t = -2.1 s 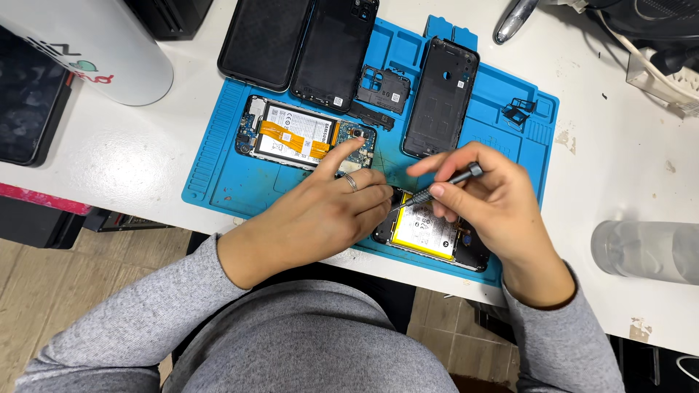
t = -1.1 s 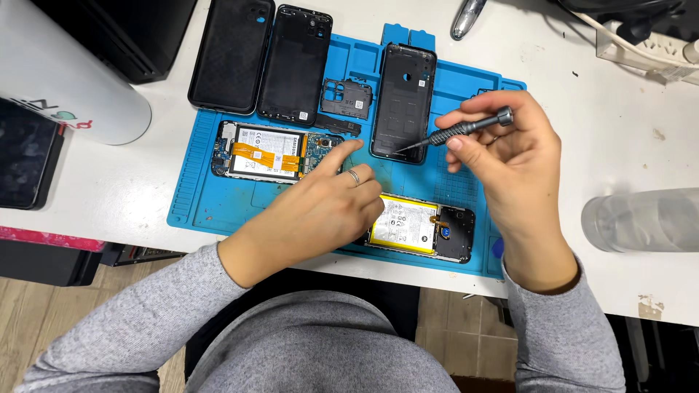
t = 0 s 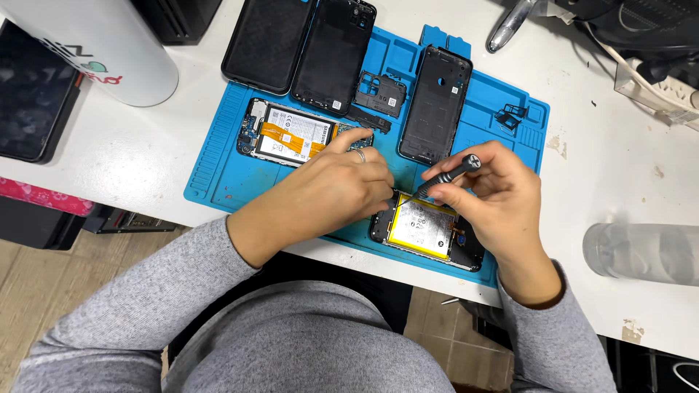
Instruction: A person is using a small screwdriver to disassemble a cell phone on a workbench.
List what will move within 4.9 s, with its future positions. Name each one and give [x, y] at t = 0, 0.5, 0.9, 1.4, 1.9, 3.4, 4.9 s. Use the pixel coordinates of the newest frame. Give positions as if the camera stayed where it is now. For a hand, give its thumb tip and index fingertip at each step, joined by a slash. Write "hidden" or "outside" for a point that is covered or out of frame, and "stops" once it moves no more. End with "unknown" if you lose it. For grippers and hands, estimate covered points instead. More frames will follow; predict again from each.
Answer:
small black precision screwdriver: [439, 181] [434, 183] [434, 182] [433, 195] [432, 196] [430, 190] [462, 158]
right hand: [429, 189]/[453, 173] [426, 192]/[447, 175] [425, 192]/[446, 175] [425, 207]/[425, 193] [425, 203]/[429, 197] [421, 197]/[420, 185] [453, 165]/[454, 142]

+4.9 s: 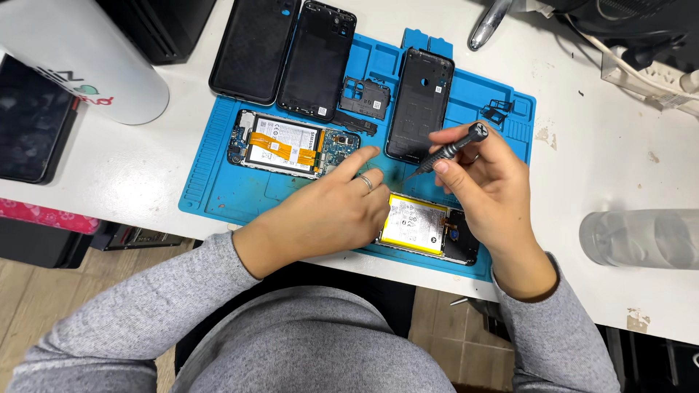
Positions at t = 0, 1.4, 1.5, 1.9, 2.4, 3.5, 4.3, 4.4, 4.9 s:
small black precision screwdriver: [446, 153] [418, 197] [421, 193] [417, 187] [408, 189] [410, 183] [417, 194] [411, 202] [404, 213]
left hand: [384, 200]/[368, 210] [377, 203]/[370, 198] [377, 203]/[371, 199] [379, 203]/[371, 198] [377, 203]/[370, 199] [379, 230]/[367, 201] [363, 246]/[374, 200] stops
right hand: [437, 161]/[437, 139] [404, 209]/[397, 194] [403, 202]/[395, 196] [400, 198]/[397, 190] [405, 200]/[396, 180] [398, 191]/[397, 181] [415, 194]/[415, 183] [405, 205]/[407, 193] [393, 222]/[400, 208]

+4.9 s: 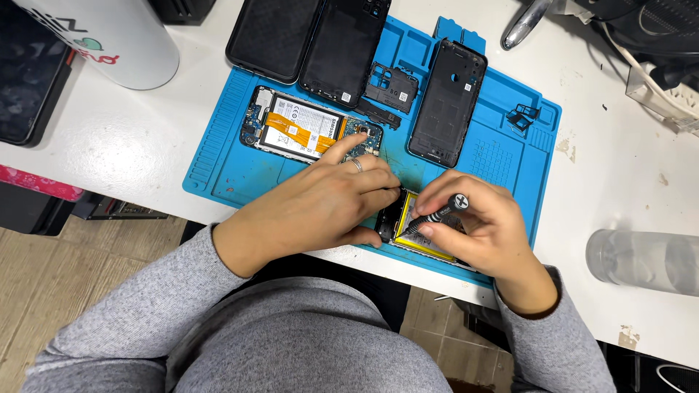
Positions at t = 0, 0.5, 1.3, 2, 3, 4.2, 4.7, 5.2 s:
small black precision screwdriver: [430, 218] [427, 223] [422, 236] [427, 230] [423, 227] [428, 235] [490, 186] [536, 164]
left hand: [379, 246]/[398, 199] [379, 248]/[396, 199] [379, 247]/[399, 199] [380, 250]/[387, 205] [379, 249]/[387, 205] [378, 250]/[387, 204] [387, 259]/[400, 203] [398, 234]/[378, 247]
right hand: [418, 227]/[427, 213] [417, 231]/[426, 219] [432, 241]/[412, 243] [421, 248]/[418, 242] [423, 241]/[434, 216] [417, 252]/[416, 246] [476, 194]/[482, 180] [530, 160]/[541, 147]

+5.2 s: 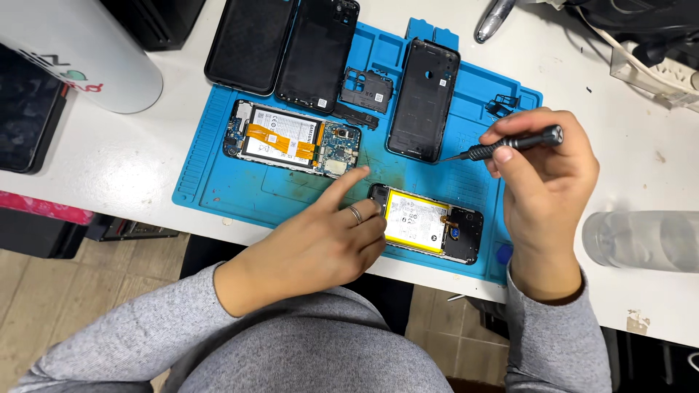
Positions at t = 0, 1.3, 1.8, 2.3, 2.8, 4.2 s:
small black precision screwdriver: [502, 147] [443, 178] [410, 209] [407, 208] [361, 282] hidden
left hand: [378, 227]/[361, 242] [372, 239]/[381, 212] [370, 226]/[367, 213] [371, 229]/[369, 214] [370, 233]/[366, 219] [355, 235]/[368, 218]
right hand: [498, 144]/[509, 131] [442, 182]/[446, 158] [402, 224]/[412, 202] [402, 222]/[412, 201] [387, 254]/[393, 249] [304, 269]/[315, 261]

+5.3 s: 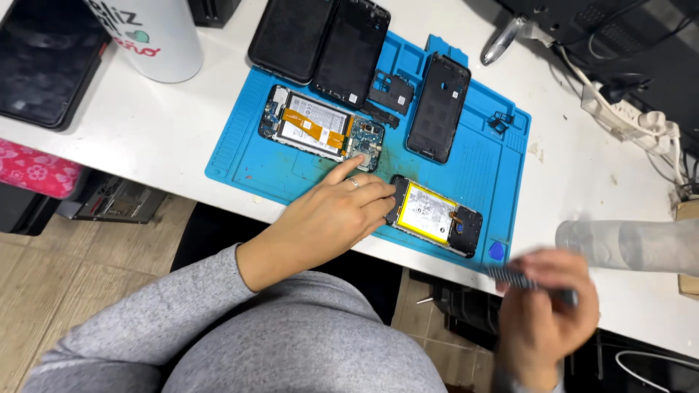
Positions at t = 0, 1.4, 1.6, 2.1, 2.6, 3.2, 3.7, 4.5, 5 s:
small black precision screwdriver: [524, 283] [440, 212] stops
right hand: [548, 285]/[547, 285] [444, 215]/[439, 205] [445, 213]/[441, 204] [444, 215]/[440, 205] [448, 216]/[439, 207] [440, 225]/[440, 212] [442, 235]/[445, 218] [448, 219]/[444, 196] [448, 213]/[436, 213]

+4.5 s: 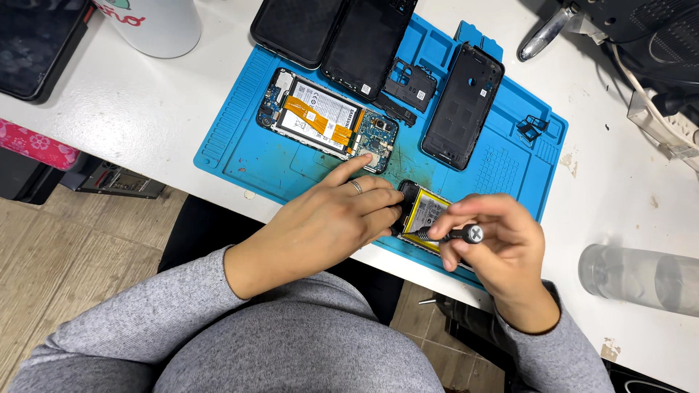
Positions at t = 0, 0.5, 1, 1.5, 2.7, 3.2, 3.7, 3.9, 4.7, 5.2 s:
small black precision screwdriver: [441, 234] [445, 231] [455, 227] [526, 182] [649, 153] [691, 151] [687, 146] [665, 135] [446, 221] [422, 219]
left hand: [390, 226]/[394, 218] [391, 226]/[396, 216] [397, 234]/[398, 218] [411, 230]/[396, 241] [481, 158]/[485, 161] [489, 139]/[479, 143] [478, 133]/[471, 147] [471, 119]/[477, 134] [382, 224]/[388, 210] [382, 227]/[387, 212]
right hand: [456, 239]/[454, 212] [458, 233]/[444, 229] [456, 230]/[453, 217] [543, 180]/[550, 167] [663, 150]/[681, 144] outside outside [667, 142]/[696, 142] [447, 229]/[463, 212] [421, 221]/[427, 208]

